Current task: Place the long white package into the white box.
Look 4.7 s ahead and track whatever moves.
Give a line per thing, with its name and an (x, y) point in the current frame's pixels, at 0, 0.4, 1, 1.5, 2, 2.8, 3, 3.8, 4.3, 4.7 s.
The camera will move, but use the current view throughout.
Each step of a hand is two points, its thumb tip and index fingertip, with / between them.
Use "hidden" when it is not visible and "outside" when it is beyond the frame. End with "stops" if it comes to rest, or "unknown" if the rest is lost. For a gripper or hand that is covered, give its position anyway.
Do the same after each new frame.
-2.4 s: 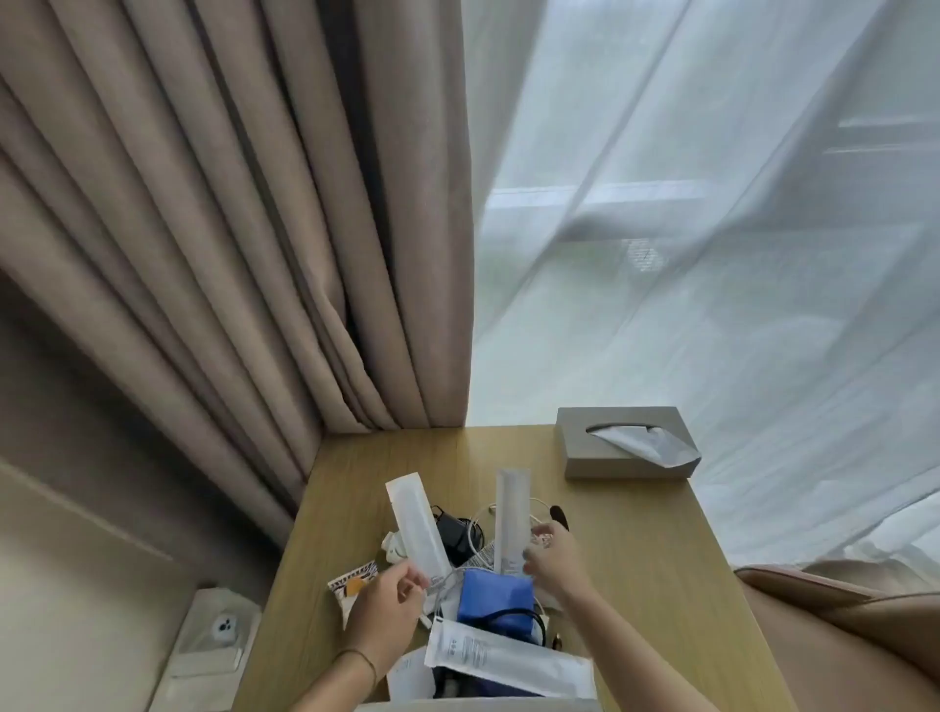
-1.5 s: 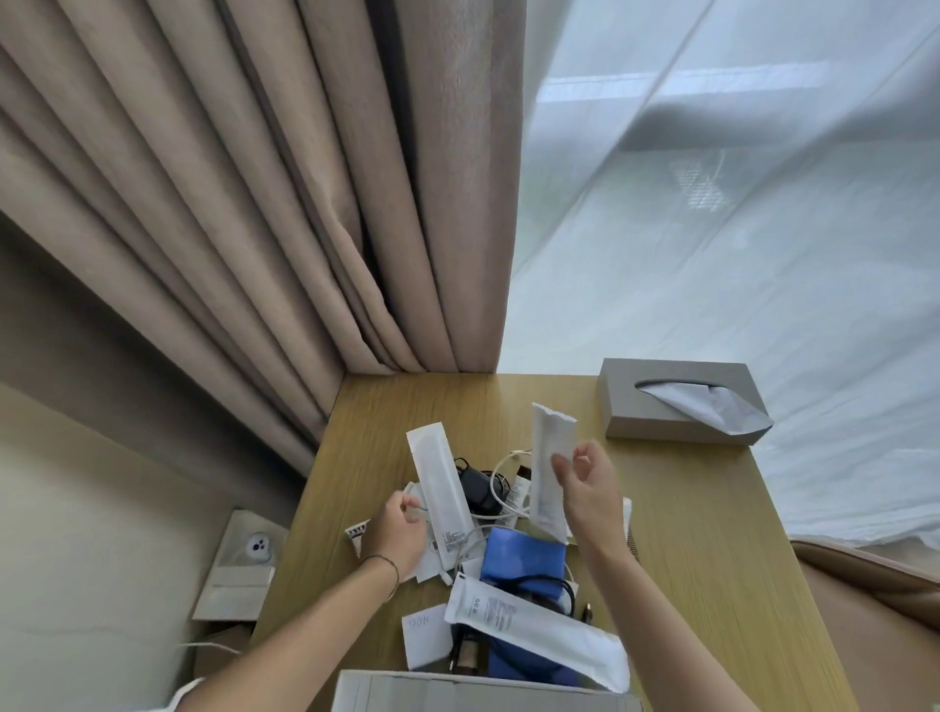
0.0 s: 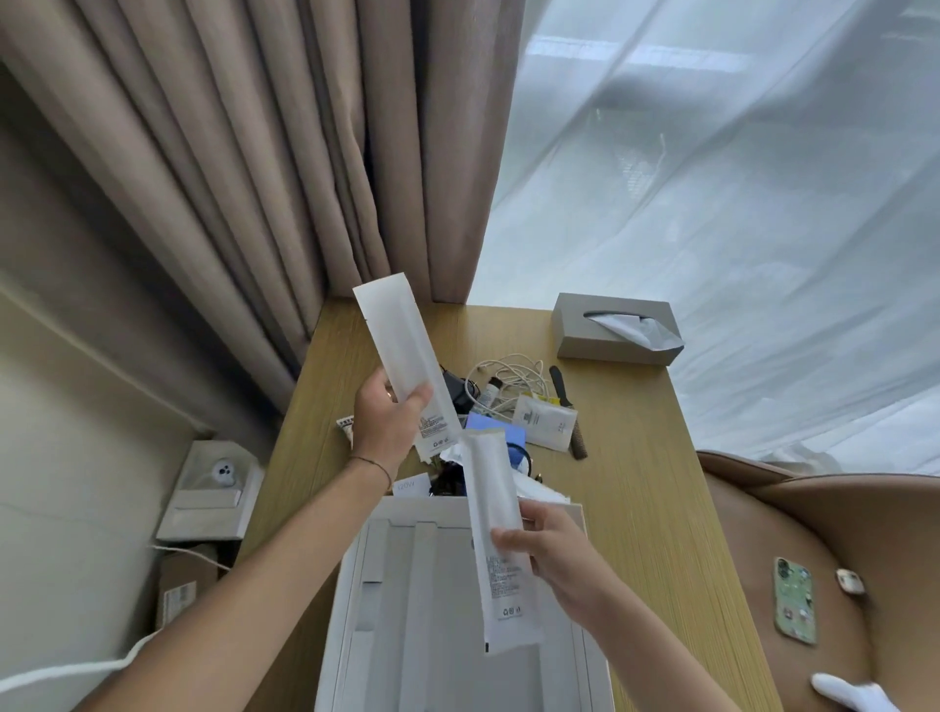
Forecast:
long white package: (499, 540) (486, 615) (457, 617) (453, 630) stops
long white package: (408, 367) (359, 417) (351, 498) (423, 599) (474, 624) (489, 626) (484, 613) stops
long white package: (532, 486) (532, 486) (532, 486) (532, 486) (532, 486) (532, 486) (532, 486) (501, 439) (501, 437) (522, 518)
snack bag with orange label: (347, 427) (347, 427) (347, 427) (347, 427) (347, 427) (347, 427) (347, 427) (347, 427) (347, 427) (372, 436)
left hand: (427, 384)/(419, 375) (383, 427)/(376, 421) (369, 500)/(365, 488) (430, 582)/(436, 571) (481, 607)/(470, 604) (482, 593)/(459, 612) (475, 569)/(466, 575) (395, 451)/(406, 456) (365, 438)/(346, 422) (383, 435)/(332, 415)
right hand: (490, 541)/(482, 518) (476, 611)/(470, 589) (449, 617)/(453, 602) (462, 600)/(482, 623) (524, 577)/(514, 586) (531, 491)/(520, 499) (513, 461)/(503, 458) (495, 435)/(483, 430) (481, 405)/(476, 410) (506, 495)/(499, 485)

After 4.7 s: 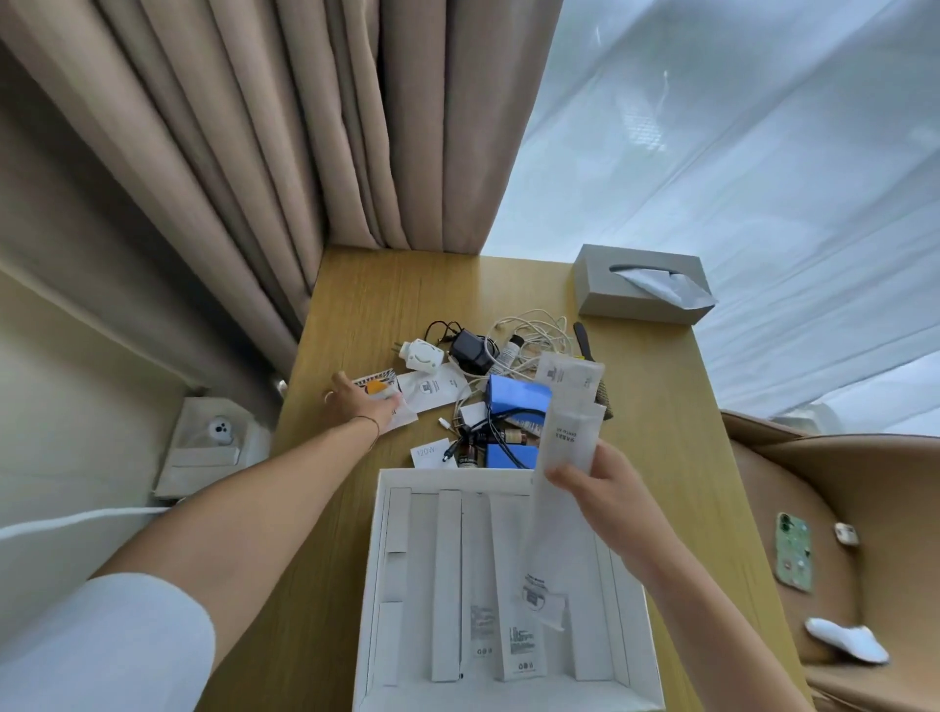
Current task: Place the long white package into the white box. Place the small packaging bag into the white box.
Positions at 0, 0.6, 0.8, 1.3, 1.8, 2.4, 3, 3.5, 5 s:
long white package: (561, 492) (558, 577) (552, 587) (559, 596) (551, 601) stops
snack bag with orange label: (385, 399) (370, 386) (364, 372) (422, 467) (471, 560) (499, 631) (487, 625) stops
white sachet: (569, 380) (569, 380) (569, 380) (569, 380) (569, 380) (569, 380) (569, 380) (569, 380) (555, 435)
left hand: (398, 399)/(342, 377) (383, 391)/(353, 365) (381, 378)/(343, 344) (440, 471)/(406, 427) (482, 552)/(468, 525) (509, 632)/(509, 597) (508, 578)/(520, 546) (460, 460)/(476, 455) (426, 388)/(436, 359)
right hand: (549, 470)/(542, 460) (556, 534)/(572, 558) (557, 539)/(557, 567) (550, 555)/(536, 558) (540, 557)/(532, 557) (572, 527)/(561, 529) (598, 424)/(583, 419) (573, 390)/(576, 359) (554, 443)/(557, 419)

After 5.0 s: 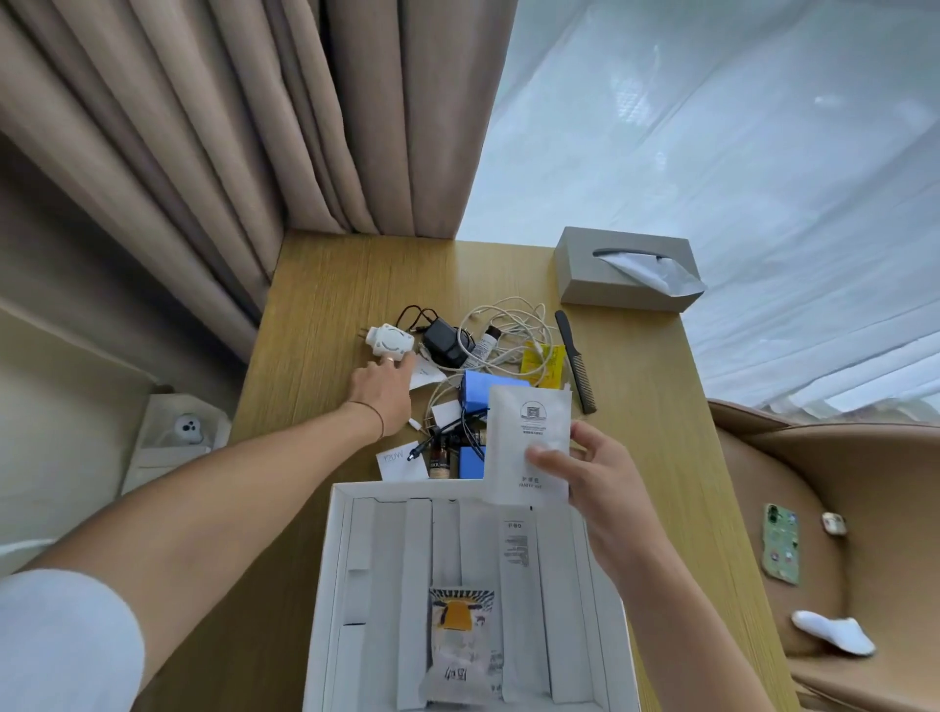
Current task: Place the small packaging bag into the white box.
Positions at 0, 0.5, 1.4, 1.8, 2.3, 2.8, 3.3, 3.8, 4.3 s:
white sachet: (527, 445) (487, 523) (459, 541) hidden hidden hidden (457, 550) stops
white sachet: (419, 374) (378, 367) (413, 522) (471, 563) (515, 559) stops
yellow tea bag packet: (542, 366) (542, 366) (542, 366) (542, 366) (542, 366) (542, 366) (542, 366) (544, 366) (577, 375)
left hand: (394, 387)/(406, 355) (370, 386)/(369, 395) (412, 524)/(426, 518) (469, 567)/(467, 545) (496, 557)/(508, 551) (499, 546)/(490, 515) (525, 481)/(542, 471) (451, 427)/(468, 426) (413, 434)/(425, 422)
right hand: (526, 453)/(530, 425) (485, 532)/(486, 508) (465, 544)/(485, 549) (549, 521)/(551, 537) (600, 578)/(572, 573) (616, 492)/(595, 496) (585, 389)/(578, 377) (553, 376)/(556, 383) (586, 384)/(583, 391)

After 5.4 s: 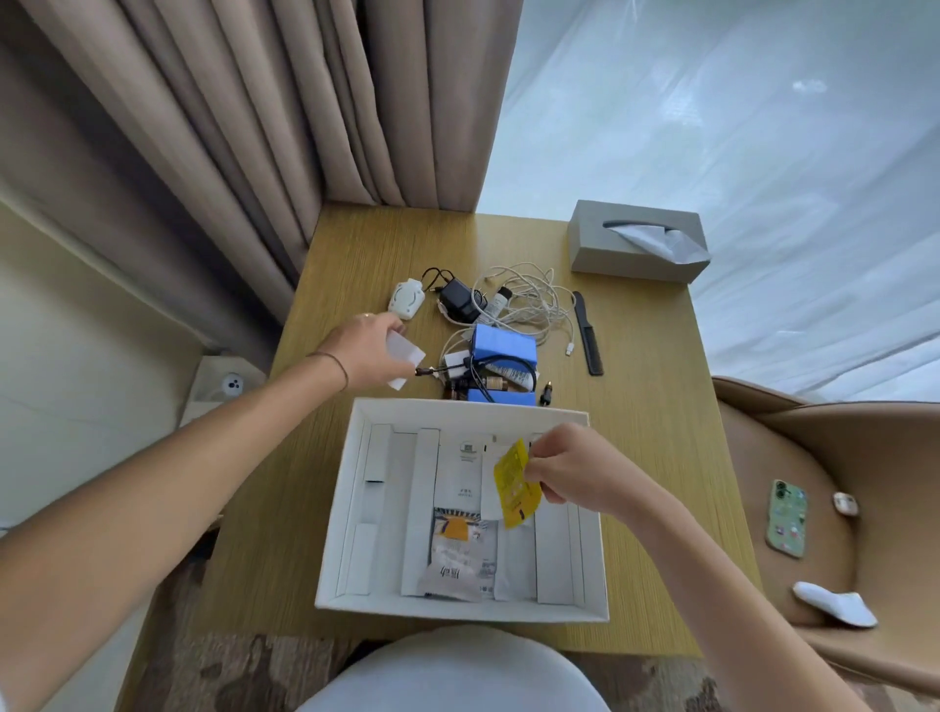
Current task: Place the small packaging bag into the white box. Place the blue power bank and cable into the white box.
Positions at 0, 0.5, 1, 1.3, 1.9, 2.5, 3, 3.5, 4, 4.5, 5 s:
yellow tea bag packet: (515, 483) (514, 562) stops
small square white packet: (402, 357) (403, 403) (460, 454) (505, 478) (520, 482) (513, 495) stops
blue power bank with black cable: (504, 348) (504, 348) (504, 348) (504, 348) (504, 348) (504, 348) (504, 348) (495, 341) (494, 340) (534, 303) (541, 279)
left hand: (412, 369)/(403, 337) (427, 402)/(411, 366) (473, 432)/(454, 441) (503, 468)/(490, 451) (509, 477)/(511, 457) (507, 453)/(523, 443) (459, 372)/(474, 361) (436, 358)/(450, 355) (448, 358)/(461, 350) (494, 323)/(511, 336) (538, 268)/(545, 283)
right hand: (533, 472)/(550, 493) (508, 527)/(519, 529) (514, 530)/(518, 548) (516, 513)/(515, 524) (539, 511)/(531, 523) (563, 422)/(546, 429) (534, 340)/(518, 332) (494, 361)/(494, 323) (488, 363)/(495, 326) (513, 323)/(537, 286) (513, 314)/(550, 195)

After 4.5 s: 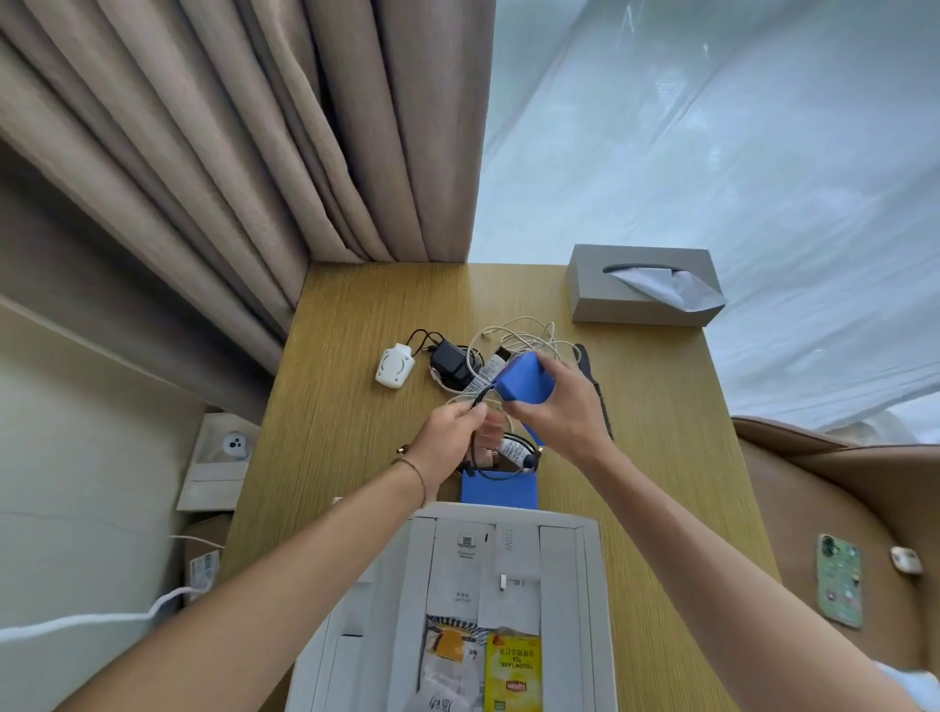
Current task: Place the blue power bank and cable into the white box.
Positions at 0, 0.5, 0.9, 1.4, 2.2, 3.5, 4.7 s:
blue power bank with black cable: (524, 380) (516, 387) (498, 399) (432, 545) (451, 551) stops
open white box: (455, 617) (455, 617) (455, 617) (455, 617) (455, 617) (455, 617) (460, 640)
left hand: (481, 406)/(501, 419) (514, 373)/(526, 384) (451, 386)/(484, 381) (417, 546)/(418, 517) (451, 541)/(441, 533) (416, 545)/(433, 539) (432, 488)/(413, 500)
right hand: (502, 402)/(529, 356) (486, 432)/(521, 292) (490, 551)/(441, 549) (444, 682)/(494, 704) (477, 687)/(490, 693) (517, 505)/(494, 499) (495, 482)/(503, 461)

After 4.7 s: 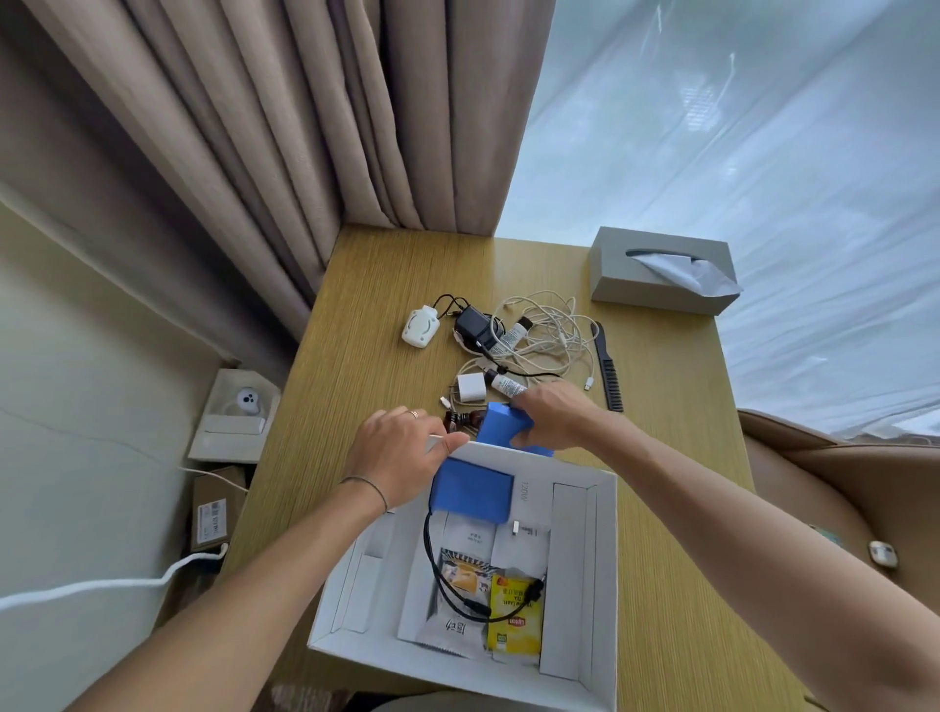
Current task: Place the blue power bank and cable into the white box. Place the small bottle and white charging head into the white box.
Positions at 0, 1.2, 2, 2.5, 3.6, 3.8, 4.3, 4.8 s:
blue power bank with black cable: (513, 430) (486, 587) (495, 626) stops
left hand: (462, 428)/(439, 442) (468, 601)/(461, 574) (488, 611)/(466, 598) (426, 546)/(419, 536) (473, 544)/(459, 544) (461, 553)/(442, 549) (467, 518)/(473, 515) (464, 407)/(479, 407)
right hand: (513, 435)/(522, 419) (545, 501)/(527, 473) (515, 543)/(506, 545) (497, 544)/(498, 550) (527, 517)/(525, 518) (522, 528)/(514, 523) (520, 488)/(502, 489) (545, 389)/(529, 396)

